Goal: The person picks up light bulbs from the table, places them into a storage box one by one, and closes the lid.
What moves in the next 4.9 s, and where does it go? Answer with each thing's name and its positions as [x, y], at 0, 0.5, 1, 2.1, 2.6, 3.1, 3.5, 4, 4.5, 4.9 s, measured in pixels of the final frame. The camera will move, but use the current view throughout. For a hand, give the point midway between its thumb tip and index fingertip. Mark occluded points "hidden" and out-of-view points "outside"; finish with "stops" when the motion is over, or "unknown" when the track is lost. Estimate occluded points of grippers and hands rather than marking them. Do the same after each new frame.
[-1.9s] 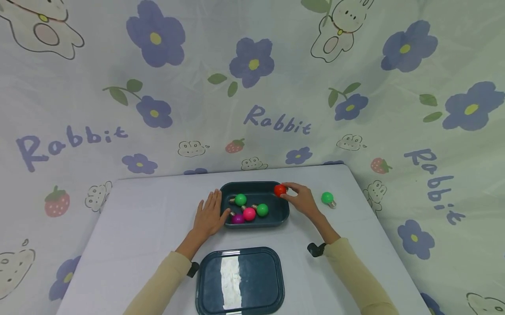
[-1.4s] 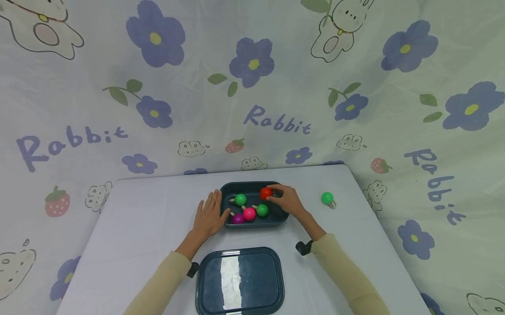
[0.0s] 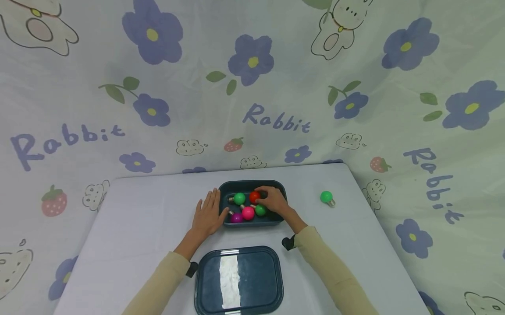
right hand: [247, 196] [246, 196] [245, 196] [253, 191] [277, 190] [299, 191] [314, 193] [320, 196] stops

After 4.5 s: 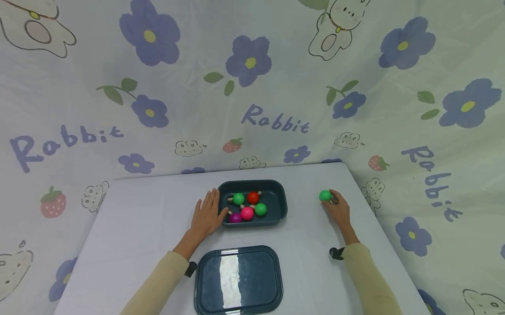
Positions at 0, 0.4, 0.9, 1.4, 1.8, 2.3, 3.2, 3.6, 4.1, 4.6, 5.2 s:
green light bulb: [326, 196] [326, 195] [314, 189] [298, 185] [283, 186] [271, 189] [267, 196] stops
right hand: [320, 197] [319, 196] [307, 191] [290, 187] [276, 187] [263, 191] [258, 196] stops

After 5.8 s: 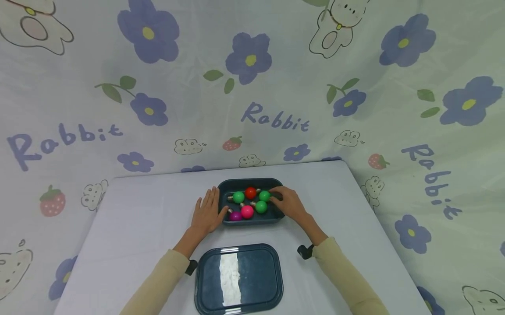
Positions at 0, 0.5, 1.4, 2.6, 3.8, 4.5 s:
dark blue box lid: [239, 278] [239, 278] [239, 278] [240, 277] [247, 271] [250, 244]
left hand: [213, 199] [212, 198] [187, 254] [190, 280] [197, 269] [202, 239]
right hand: [262, 197] [274, 198] [273, 250] [270, 271] [276, 262] [280, 235]

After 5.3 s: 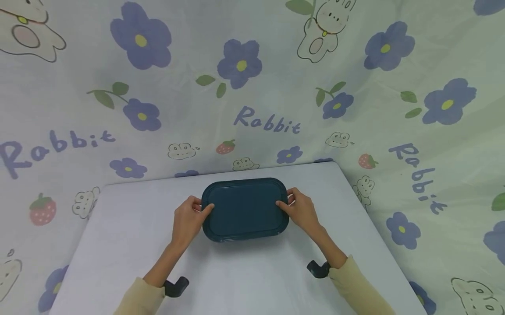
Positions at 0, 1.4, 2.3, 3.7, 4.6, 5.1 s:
dark blue box lid: [245, 209] [248, 187] [250, 184] [248, 183] [249, 183] [248, 188]
left hand: [198, 206] [202, 189] [203, 184] [201, 184] [204, 190] [205, 198]
right hand: [274, 200] [278, 185] [280, 183] [276, 183] [277, 184] [274, 190]

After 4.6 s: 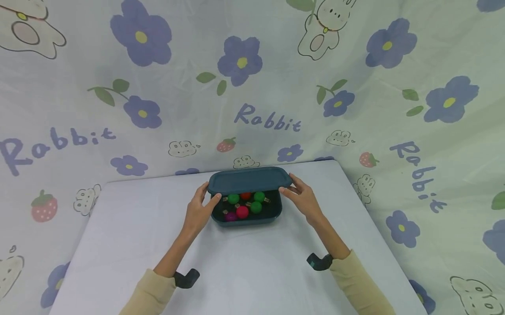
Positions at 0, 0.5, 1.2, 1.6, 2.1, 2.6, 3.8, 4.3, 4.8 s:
dark blue box lid: [249, 181] [248, 186] [247, 190] [247, 191] [246, 196] [245, 199] [246, 200] [246, 200] hidden
left hand: [204, 188] [205, 195] [207, 202] [207, 205] [207, 209] [207, 211] unknown
right hand: [277, 182] [274, 188] [271, 197] [270, 200] [269, 205] stops

